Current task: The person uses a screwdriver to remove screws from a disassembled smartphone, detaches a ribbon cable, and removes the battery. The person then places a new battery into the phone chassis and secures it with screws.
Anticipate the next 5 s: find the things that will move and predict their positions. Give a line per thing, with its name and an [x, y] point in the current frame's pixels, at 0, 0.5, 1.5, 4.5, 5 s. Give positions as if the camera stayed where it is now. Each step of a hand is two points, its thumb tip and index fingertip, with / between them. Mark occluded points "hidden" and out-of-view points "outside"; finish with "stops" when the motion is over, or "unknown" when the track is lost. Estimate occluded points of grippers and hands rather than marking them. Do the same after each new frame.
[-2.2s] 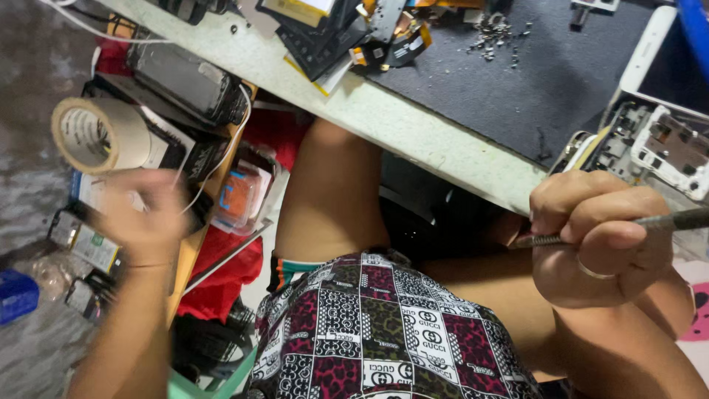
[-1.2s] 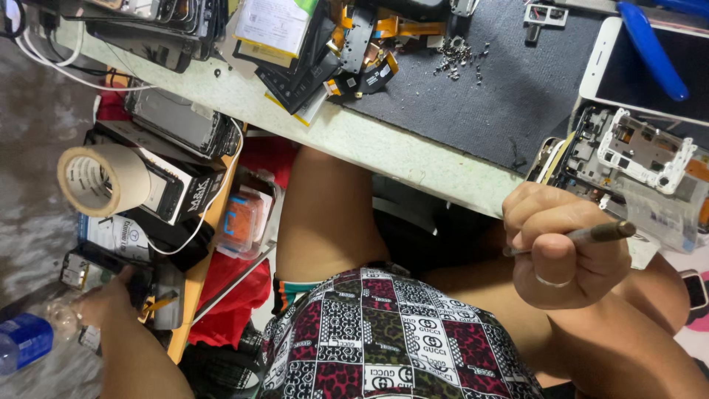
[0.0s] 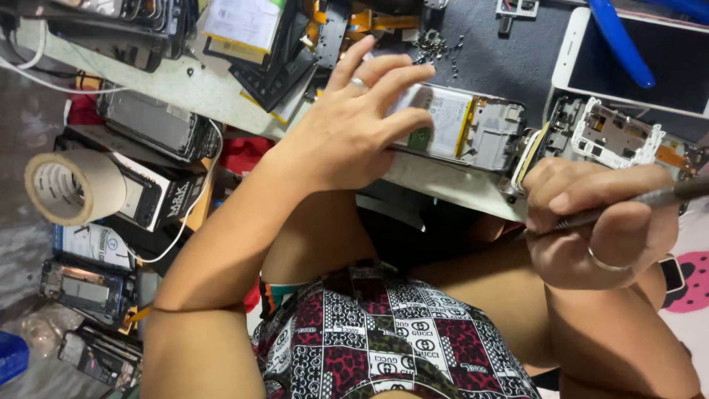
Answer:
opened smartphone chassis with battery: [445, 125] [437, 121] [442, 83] [465, 102] [465, 102]
slim metal craft knife: [626, 205] [510, 156] [355, 91] hidden hidden
left hand: [389, 150]/[424, 121] [415, 205]/[417, 187] [355, 111]/[350, 92] unknown
right hand: [638, 220]/[585, 196] [395, 219]/[411, 208] [475, 110]/[482, 89] [408, 198]/[390, 179] [409, 187]/[399, 167]

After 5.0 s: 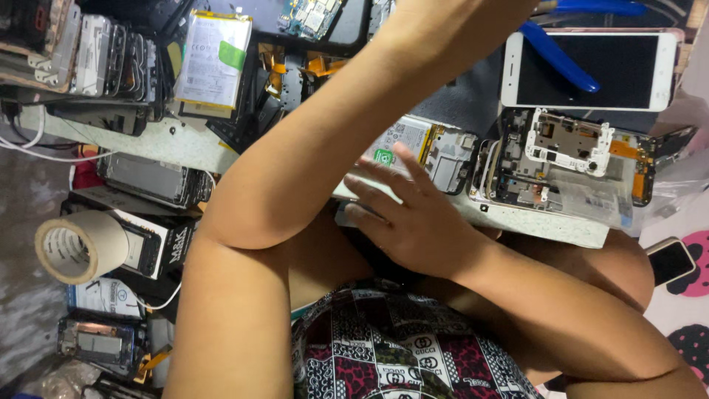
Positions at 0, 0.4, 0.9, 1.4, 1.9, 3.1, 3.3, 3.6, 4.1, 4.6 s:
opened smartphone chassis with battery: [412, 149] [412, 149] [412, 149] [412, 149] [412, 149] [392, 149] stops
silver screwdriver with red cap: hidden hidden [331, 154] [287, 106] [294, 91] [324, 96] [335, 101] [331, 98] [315, 99] [321, 102]
right hand: [367, 228]/[355, 211] [372, 195]/[368, 180] [379, 178]/[383, 174] [346, 242]/[337, 224] [354, 258]/[335, 239] [359, 196]/[363, 147] [366, 191]/[364, 149] [371, 183]/[364, 147] stops

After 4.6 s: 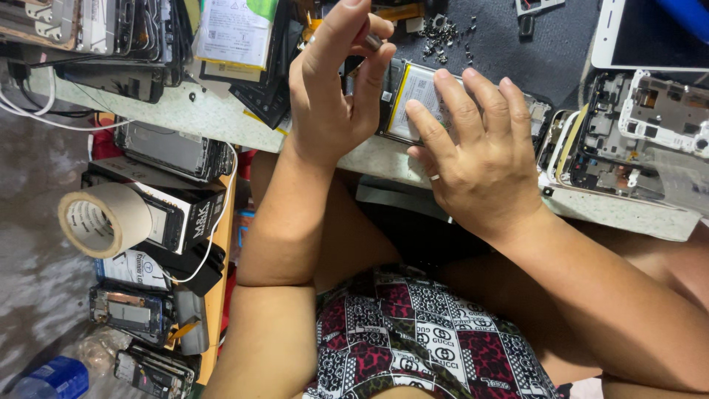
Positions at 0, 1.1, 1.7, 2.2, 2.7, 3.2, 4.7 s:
silver screwdriver with red cap: [371, 41] [377, 40] [367, 35] [368, 34] [378, 40] [373, 35] [361, 30]
left hand: [387, 45]/[356, 1] [386, 42]/outside [390, 36]/outside [388, 36]/outside [391, 35]/outside [377, 42]/outside [373, 44]/outside
right hand: [413, 146]/[415, 103] [417, 147]/[413, 103] [415, 148]/[413, 102] [415, 147]/[413, 101] [399, 137]/[415, 108] [414, 105]/[426, 102] [424, 87]/[429, 71]

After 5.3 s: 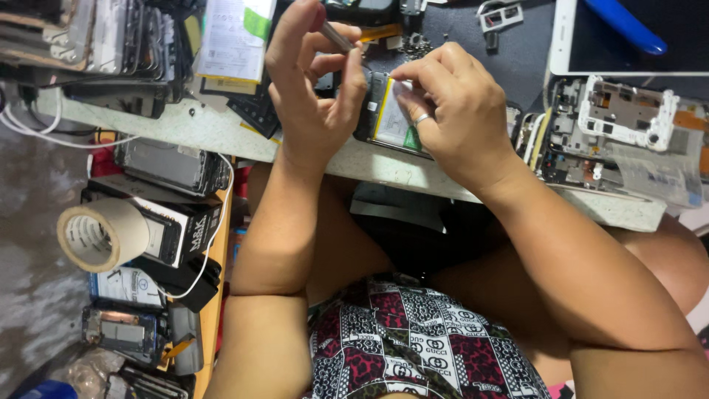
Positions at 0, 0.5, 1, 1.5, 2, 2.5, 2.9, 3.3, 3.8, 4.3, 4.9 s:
opened smartphone chassis with battery: [410, 117] [404, 123] [403, 119] [433, 119] [433, 119] [412, 117] stops
silver screwdriver with red cap: [338, 39] [310, 85] [301, 88] [303, 88] [311, 87] [338, 93] [355, 88] [360, 87] stops
left hand: [355, 54]/[303, 10] [330, 81]/[274, 54] [319, 85]/[260, 70] [323, 83]/[254, 69] [334, 85]/[242, 66] [361, 98]/[297, 54] [369, 96]/[336, 65] [371, 93]/[342, 62] [376, 95]/[355, 71] [376, 88]/[355, 66] [375, 92]/[343, 68]
right hand: [400, 95]/[400, 76] [396, 99]/[384, 79] [397, 98]/[389, 76] [391, 85]/[393, 86] [431, 47]/[450, 52] [405, 150]/[405, 103] stops

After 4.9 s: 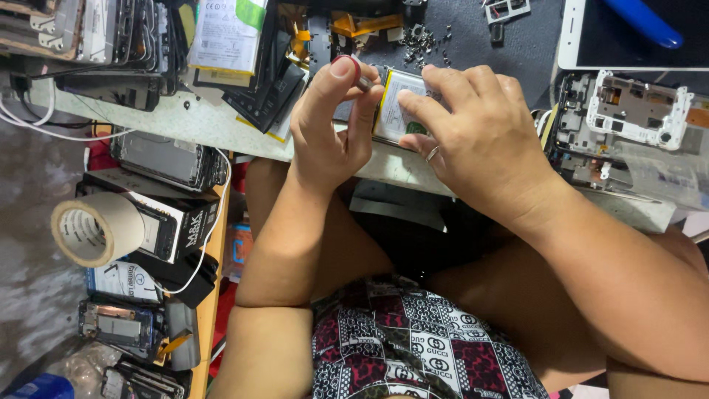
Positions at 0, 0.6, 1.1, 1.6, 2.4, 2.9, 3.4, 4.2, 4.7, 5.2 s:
left hand: [376, 85]/[344, 59] [377, 86]/[346, 58] [380, 86]/[349, 57] [380, 87]/[357, 62] [387, 86]/[357, 60] [390, 85]/[366, 61] [379, 82]/[347, 60] [379, 86]/[337, 55] [383, 85]/[353, 68] [385, 86]/[354, 62]

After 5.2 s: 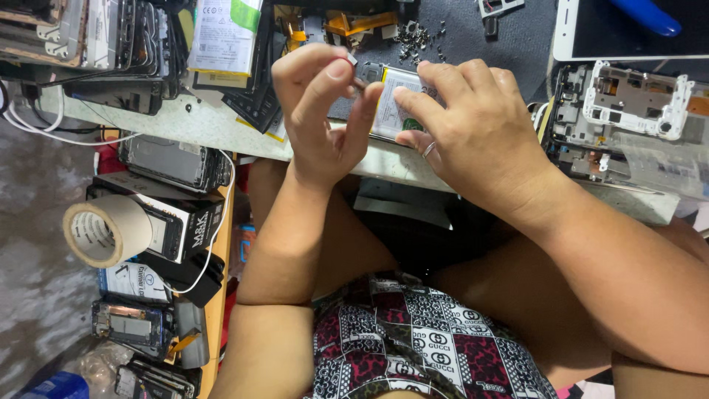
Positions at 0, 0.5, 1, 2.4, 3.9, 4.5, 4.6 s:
silver screwdriver with red cap: [358, 83] [354, 83] [347, 75] [324, 111] [286, 115] [292, 114] [293, 115]
left hand: [374, 86]/[338, 63] [374, 85]/[333, 59] [366, 85]/[325, 46] [351, 110]/[279, 108] [311, 109]/[240, 101] stops
right hand: [406, 142]/[400, 92] [406, 142]/[402, 94] [405, 143]/[400, 92] [409, 142]/[405, 92] [376, 99]/[385, 91] [390, 76]/[401, 70] [387, 84]/[394, 76]

